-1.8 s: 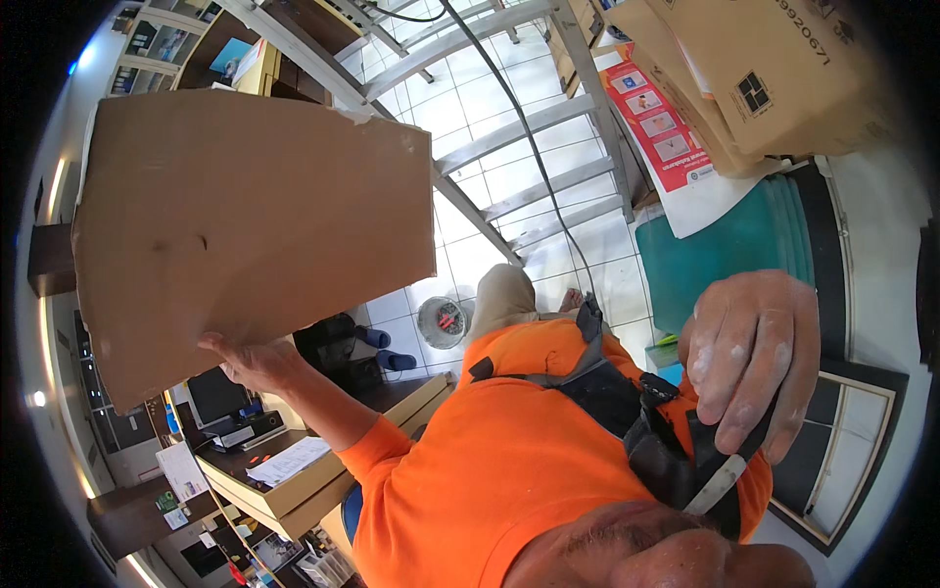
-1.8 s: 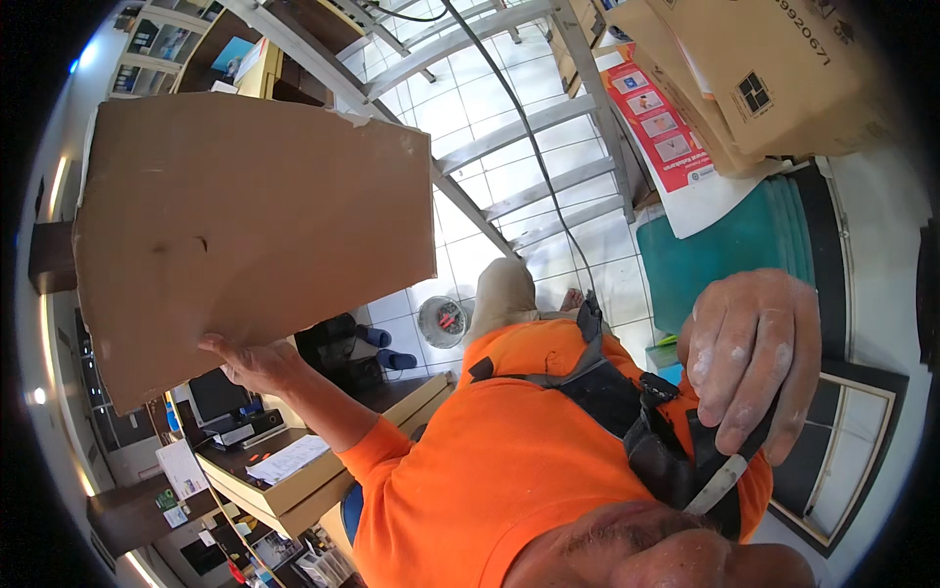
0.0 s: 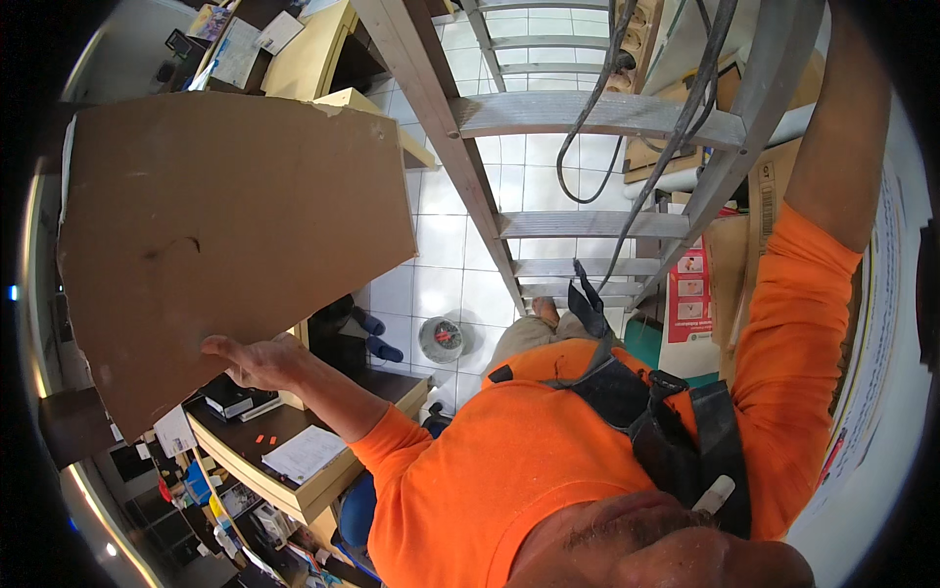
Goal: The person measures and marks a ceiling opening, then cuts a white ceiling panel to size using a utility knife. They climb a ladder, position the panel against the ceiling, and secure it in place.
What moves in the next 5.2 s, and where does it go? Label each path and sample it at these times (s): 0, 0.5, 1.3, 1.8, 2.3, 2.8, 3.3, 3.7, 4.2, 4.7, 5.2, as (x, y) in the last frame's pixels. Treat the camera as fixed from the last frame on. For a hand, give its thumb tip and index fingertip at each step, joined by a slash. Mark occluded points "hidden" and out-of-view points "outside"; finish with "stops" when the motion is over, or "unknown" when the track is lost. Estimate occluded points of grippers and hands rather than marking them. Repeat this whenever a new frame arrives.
white ceiling panel with brown backing: (220, 235) (209, 313) (104, 251) hidden hidden hidden hidden hidden hidden hidden hidden
left hand: (203, 338)/(202, 329) (191, 433)/(190, 430) (138, 377)/(139, 354) unknown

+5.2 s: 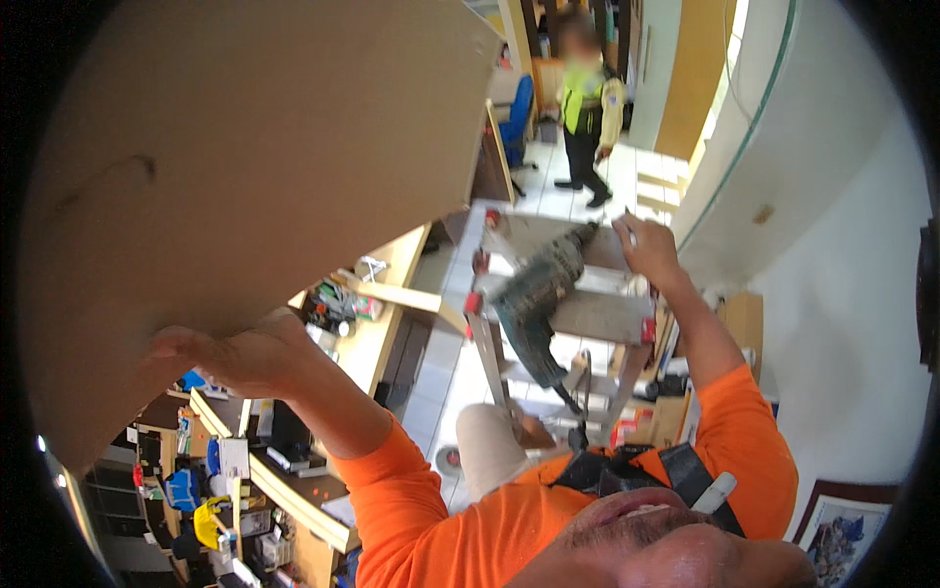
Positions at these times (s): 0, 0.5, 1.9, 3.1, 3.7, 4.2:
white ceiling panel with brown backing: (220, 169) outside hidden hidden hidden hidden
black pen with white end: (630, 228) (631, 234) (614, 233) (878, 195) hidden hidden
left hand: (157, 350)/(138, 303) (180, 66)/(195, 51) unknown
right hand: (616, 225)/(622, 227) (623, 251)/(618, 242) (605, 247)/(607, 244) (881, 172)/(871, 170) unknown

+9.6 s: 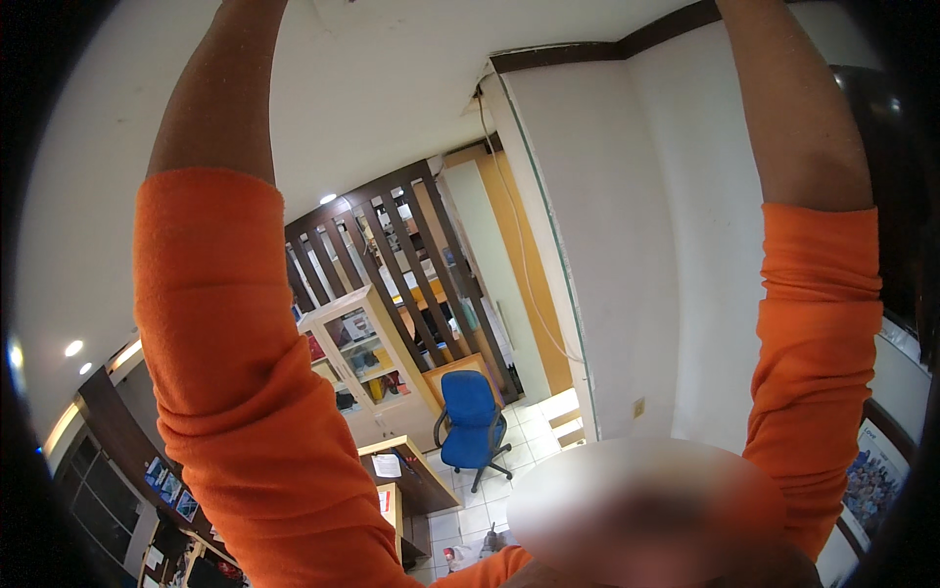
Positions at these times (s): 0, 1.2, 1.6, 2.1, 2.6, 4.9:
white ceiling panel with brown backing: (485, 15) outside outside outside outside hidden
black pen with white end: hidden (695, 280) (684, 291) (679, 303) (700, 304) hidden

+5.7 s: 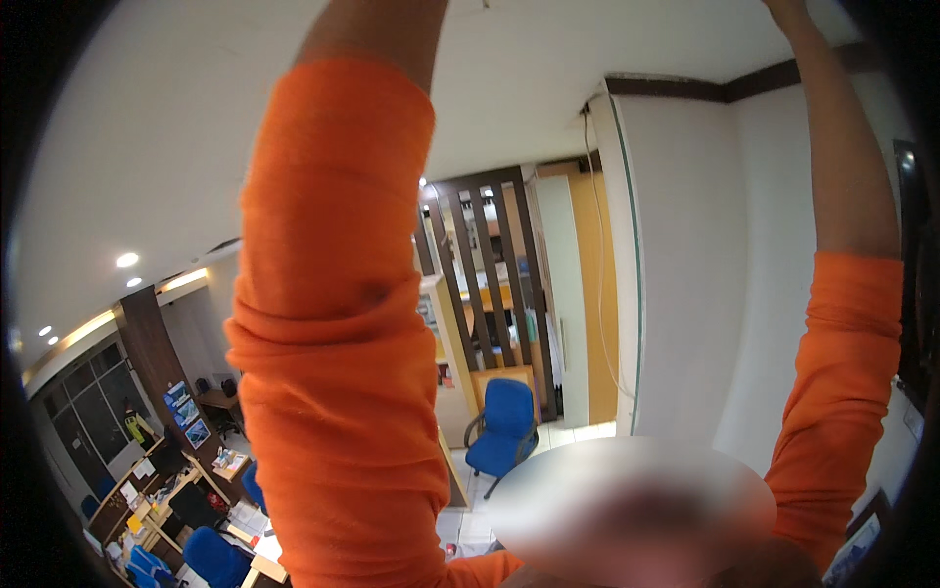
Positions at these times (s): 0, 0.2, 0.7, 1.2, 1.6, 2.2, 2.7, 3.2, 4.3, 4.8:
white ceiling panel with brown backing: (617, 12) outside outside outside outside outside outside outside outside outside

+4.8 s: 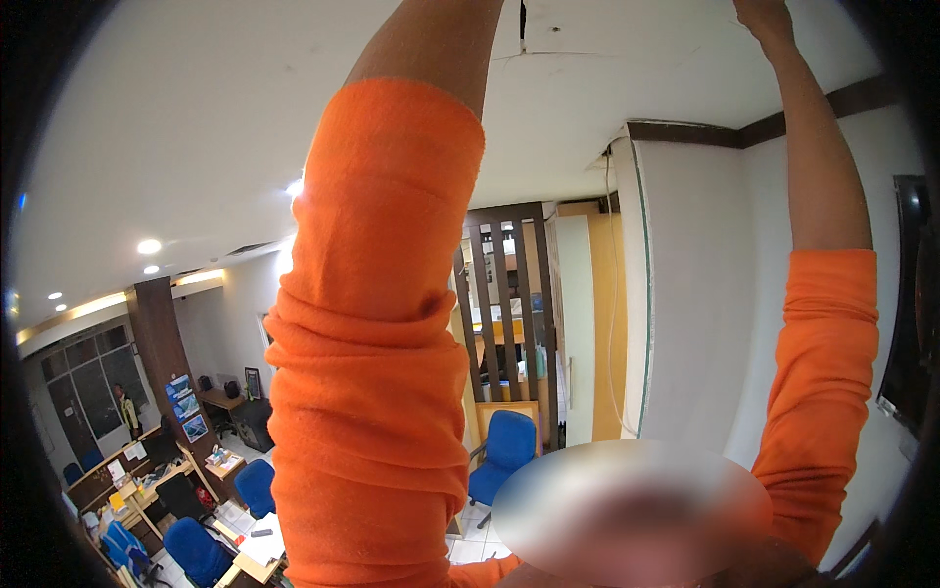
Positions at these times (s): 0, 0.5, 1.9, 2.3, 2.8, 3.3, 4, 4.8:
white ceiling panel with brown backing: (632, 21) (639, 23) (646, 56) (690, 127) (649, 305) (565, 388) (562, 436) (551, 436)
black pen with white end: hidden hidden hidden (813, 143) (703, 385) (647, 457) (591, 421) (632, 433)
right hand: outside outside (747, 13)/(785, 9) (774, 121)/(805, 130) (693, 351)/(701, 357) (669, 425)/(628, 436) (574, 417)/(584, 400) (622, 425)/(627, 413)

